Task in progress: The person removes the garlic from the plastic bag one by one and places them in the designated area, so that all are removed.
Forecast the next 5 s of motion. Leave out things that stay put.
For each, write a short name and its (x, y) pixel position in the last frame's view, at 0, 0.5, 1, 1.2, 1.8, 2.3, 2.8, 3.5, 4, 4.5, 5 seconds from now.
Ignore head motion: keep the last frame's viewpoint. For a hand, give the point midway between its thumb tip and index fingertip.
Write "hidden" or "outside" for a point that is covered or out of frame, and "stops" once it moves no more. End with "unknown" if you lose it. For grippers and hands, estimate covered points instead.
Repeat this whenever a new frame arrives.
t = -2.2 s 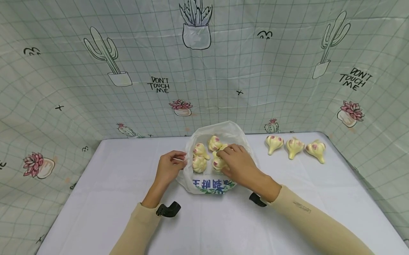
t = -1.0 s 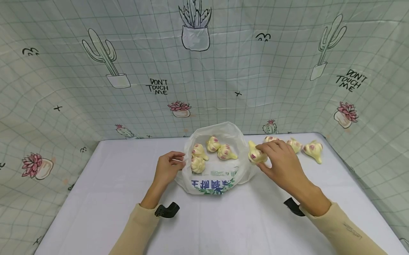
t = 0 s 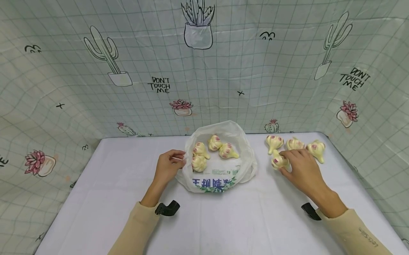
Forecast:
right hand: (280, 161) (281, 163) (279, 161) (279, 161) (276, 159) (260, 158) (245, 158) (222, 159) (211, 158) (203, 162) (200, 163)

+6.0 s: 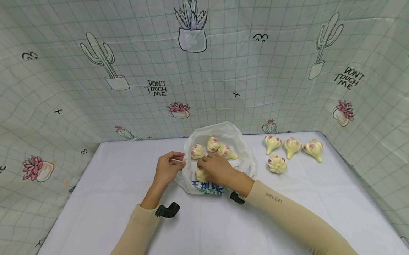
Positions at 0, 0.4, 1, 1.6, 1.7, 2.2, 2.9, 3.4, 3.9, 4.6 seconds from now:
cream garlic bulb with purple marks: (202, 174) (203, 174) (204, 176) (206, 169) (208, 167) (223, 161) (253, 159) (271, 160) (287, 162) (299, 166)
right hand: (204, 173) (205, 173) (206, 175) (210, 168) (211, 166) (226, 161) (257, 160) (274, 161) (289, 163) (301, 167)

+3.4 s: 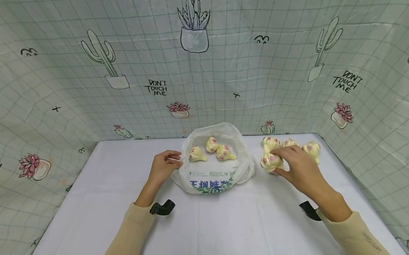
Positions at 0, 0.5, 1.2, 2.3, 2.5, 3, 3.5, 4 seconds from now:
cream garlic bulb with purple marks: (270, 161) (286, 163) (297, 167) stops
right hand: (273, 162) (288, 164) (299, 168) (296, 170) (296, 169) (296, 168) (297, 166) (286, 162)

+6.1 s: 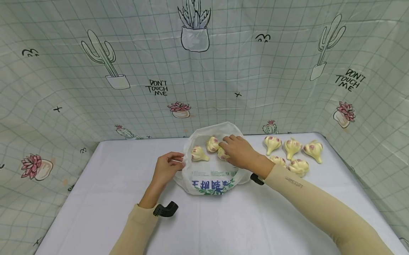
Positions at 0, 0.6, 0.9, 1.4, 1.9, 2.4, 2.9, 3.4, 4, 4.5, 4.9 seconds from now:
cream garlic bulb with purple marks: (224, 152) (224, 152) (224, 153) (223, 156) (220, 158) (223, 149) (245, 146) (270, 148) (297, 153) (316, 157) (319, 163)
right hand: (225, 152) (226, 153) (226, 154) (223, 156) (220, 158) (226, 151) (248, 149) (272, 152) (300, 155) (317, 161) (321, 166)

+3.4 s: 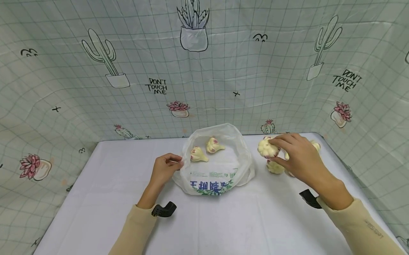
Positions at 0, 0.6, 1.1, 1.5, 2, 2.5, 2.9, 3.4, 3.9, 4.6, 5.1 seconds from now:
cream garlic bulb with purple marks: (268, 147) (294, 152) (312, 156) (316, 162) stops
right hand: (270, 151) (297, 154) (314, 160) (318, 165) (319, 166) (317, 165) (314, 164) (313, 162) (311, 158) (286, 155) (269, 153)

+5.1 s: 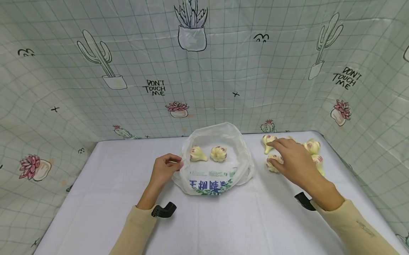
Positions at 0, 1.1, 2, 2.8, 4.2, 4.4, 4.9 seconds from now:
cream garlic bulb with purple marks: (219, 154) (219, 154) (219, 154) (217, 157) (217, 166) (218, 165) (224, 162)
right hand: (269, 152) (238, 146) (223, 151) (220, 154) (219, 159) (220, 159) (227, 155)

